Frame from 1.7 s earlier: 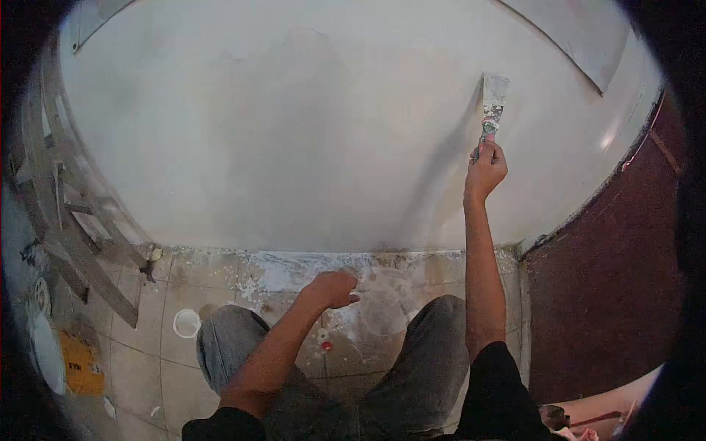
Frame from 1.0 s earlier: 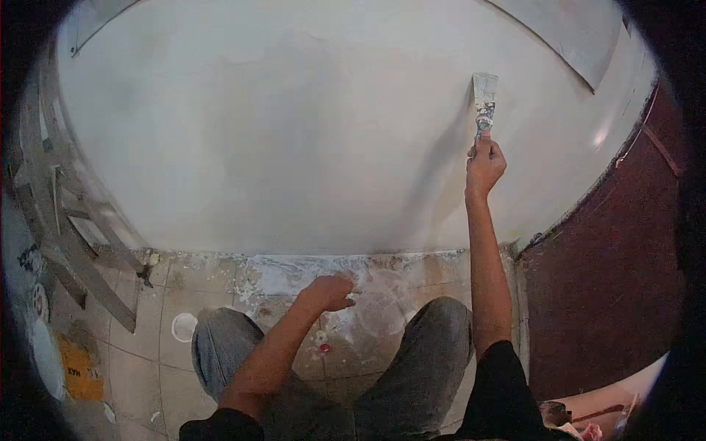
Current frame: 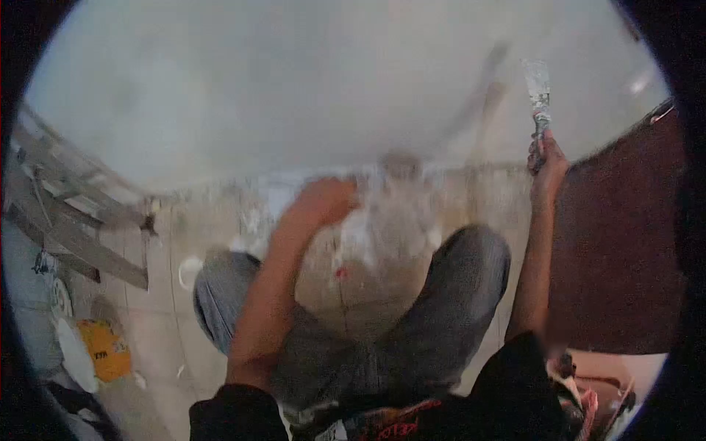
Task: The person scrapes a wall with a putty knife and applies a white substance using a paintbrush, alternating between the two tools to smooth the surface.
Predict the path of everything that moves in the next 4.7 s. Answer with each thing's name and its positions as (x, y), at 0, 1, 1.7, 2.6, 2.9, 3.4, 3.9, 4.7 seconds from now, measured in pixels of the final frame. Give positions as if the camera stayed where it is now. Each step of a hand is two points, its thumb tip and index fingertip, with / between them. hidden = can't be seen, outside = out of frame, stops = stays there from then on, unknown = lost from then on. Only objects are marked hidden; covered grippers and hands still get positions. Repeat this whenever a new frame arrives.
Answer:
paint-spattered metal putty knife: (541, 110) (420, 293) (313, 307) stops
white paintbrush: hidden (428, 244) (428, 244) (430, 229) (431, 207) (425, 217) (440, 204) (385, 182)
left hand: (359, 204)/(351, 188) (341, 292)/(313, 267) (290, 335)/(298, 344) (295, 354)/(284, 357) (295, 355)/(282, 358) (296, 356)/(283, 358) (296, 354)/(284, 355) (289, 347)/(279, 352)
right hand: (548, 136)/(539, 143) (423, 291)/(426, 289) (373, 276)/(372, 275) (441, 241)/(445, 235) (440, 216)/(445, 212) (435, 217)/(441, 215) (459, 216)/(457, 219) (396, 199)/(398, 204)

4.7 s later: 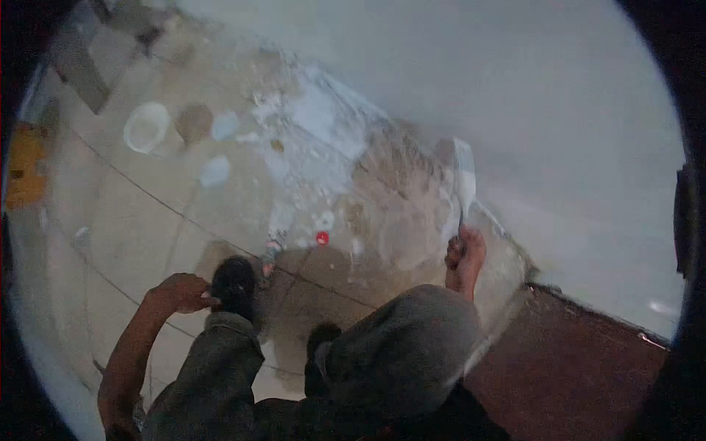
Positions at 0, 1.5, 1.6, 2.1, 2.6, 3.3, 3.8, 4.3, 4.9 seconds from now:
white paintbrush: (466, 192) hidden hidden hidden outside (643, 124) hidden hidden hidden
left hand: (219, 300)/(203, 295) (330, 345)/(310, 307) (326, 337)/(306, 298) (352, 338)/(343, 300) (357, 315)/(345, 277) (327, 302)/(316, 267) (340, 304)/(328, 274) (360, 311)/(345, 276) (339, 306)/(334, 273)

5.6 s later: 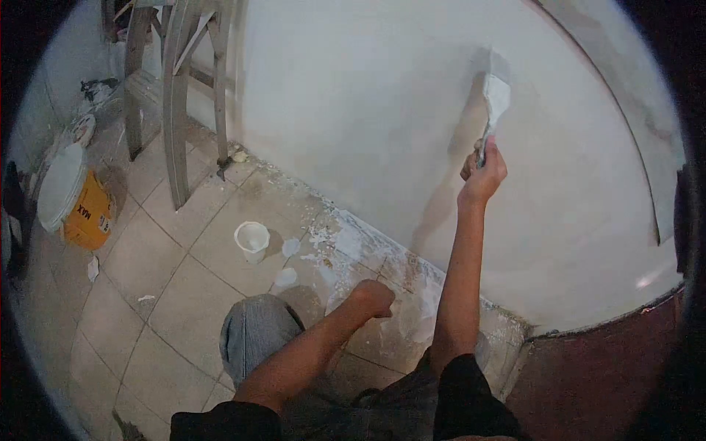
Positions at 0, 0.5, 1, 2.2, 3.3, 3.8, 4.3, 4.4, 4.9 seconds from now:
white paintbrush: (495, 105) (381, 205) (319, 294) (446, 304) (442, 310) (436, 319) (461, 258) (469, 247) (522, 165)
left hand: (385, 314)/(378, 302) (388, 325)/(383, 314) (400, 344)/(398, 331) (394, 334)/(387, 324) (399, 332)/(392, 320) (396, 328)/(389, 314) (390, 321)/(382, 307) (388, 322)/(380, 311) (386, 317)/(374, 302)
right hand: (493, 135)/(477, 145) (400, 225)/(397, 240) (338, 308)/(342, 311) (440, 314)/(446, 317) (444, 320)/(447, 319) (448, 323)/(452, 321) (461, 292)/(453, 288) (469, 281)/(461, 278) (505, 201)/(515, 200)

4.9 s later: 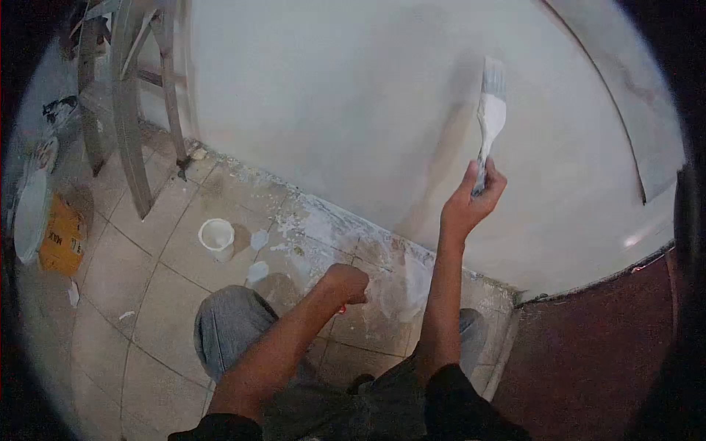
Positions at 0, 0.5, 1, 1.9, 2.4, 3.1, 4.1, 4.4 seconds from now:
white paintbrush: (491, 122) (475, 126) (470, 136) (464, 92) (503, 59) (505, 58) (403, 178) (447, 100)
left hand: (363, 301)/(348, 287) (356, 297)/(342, 283) (358, 291)/(338, 281) (363, 302)/(345, 290) (363, 304)/(350, 288) (365, 312)/(352, 303) (370, 315)/(359, 304) (376, 312)/(366, 299)
right hand: (476, 162)/(487, 160) (467, 163)/(474, 160) (471, 166)/(478, 162) (467, 116)/(473, 113) (500, 95)/(504, 96) (509, 86)/(511, 87) (424, 185)/(424, 178) (466, 124)/(472, 120)

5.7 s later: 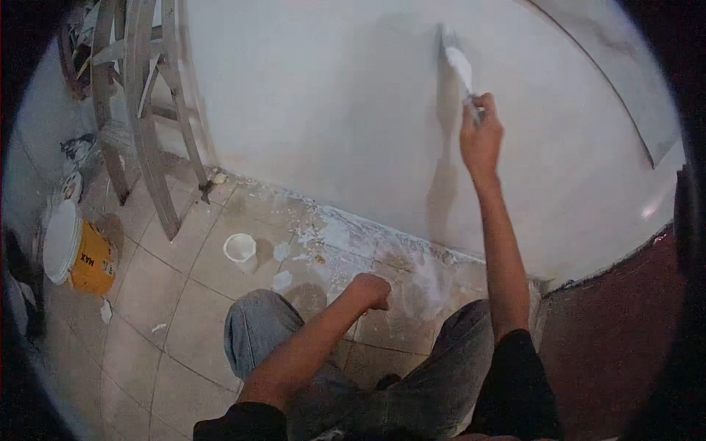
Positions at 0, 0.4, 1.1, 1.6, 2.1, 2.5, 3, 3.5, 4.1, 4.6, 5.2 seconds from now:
white paintbrush: (461, 68) (413, 132) (442, 140) (408, 172) (430, 135) (464, 128) (409, 151) (431, 145) (369, 193) (427, 155) (384, 146)
right hand: (461, 113)/(465, 111) (434, 147)/(437, 144) (441, 166)/(444, 168) (425, 182)/(430, 184) (435, 169)/(437, 168) (454, 160)/(457, 161) (429, 166)/(433, 166) (432, 173)/(419, 180) (389, 202)/(386, 219) (430, 181)/(419, 190) (401, 165)/(391, 180)

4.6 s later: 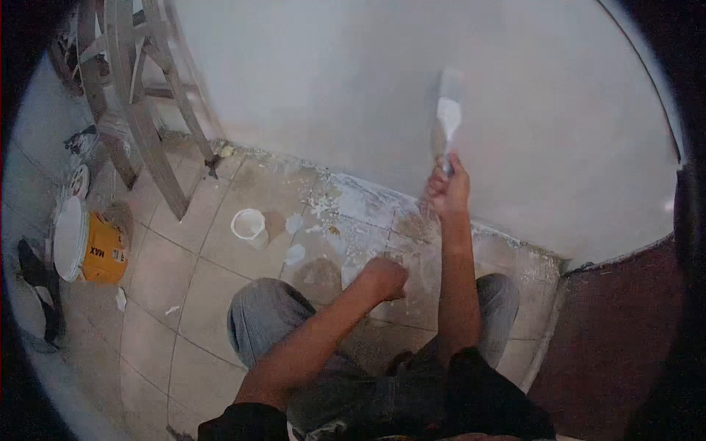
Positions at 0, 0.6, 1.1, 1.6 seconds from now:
white paintbrush: (449, 120) (399, 109) (378, 119) (371, 135)
left hand: (398, 293)/(391, 281) (399, 298)/(395, 288) (406, 323)/(406, 307) (404, 325)/(401, 311)
right hand: (453, 150)/(441, 160) (419, 131)/(409, 149) (392, 135)/(385, 149) (375, 160)/(370, 179)

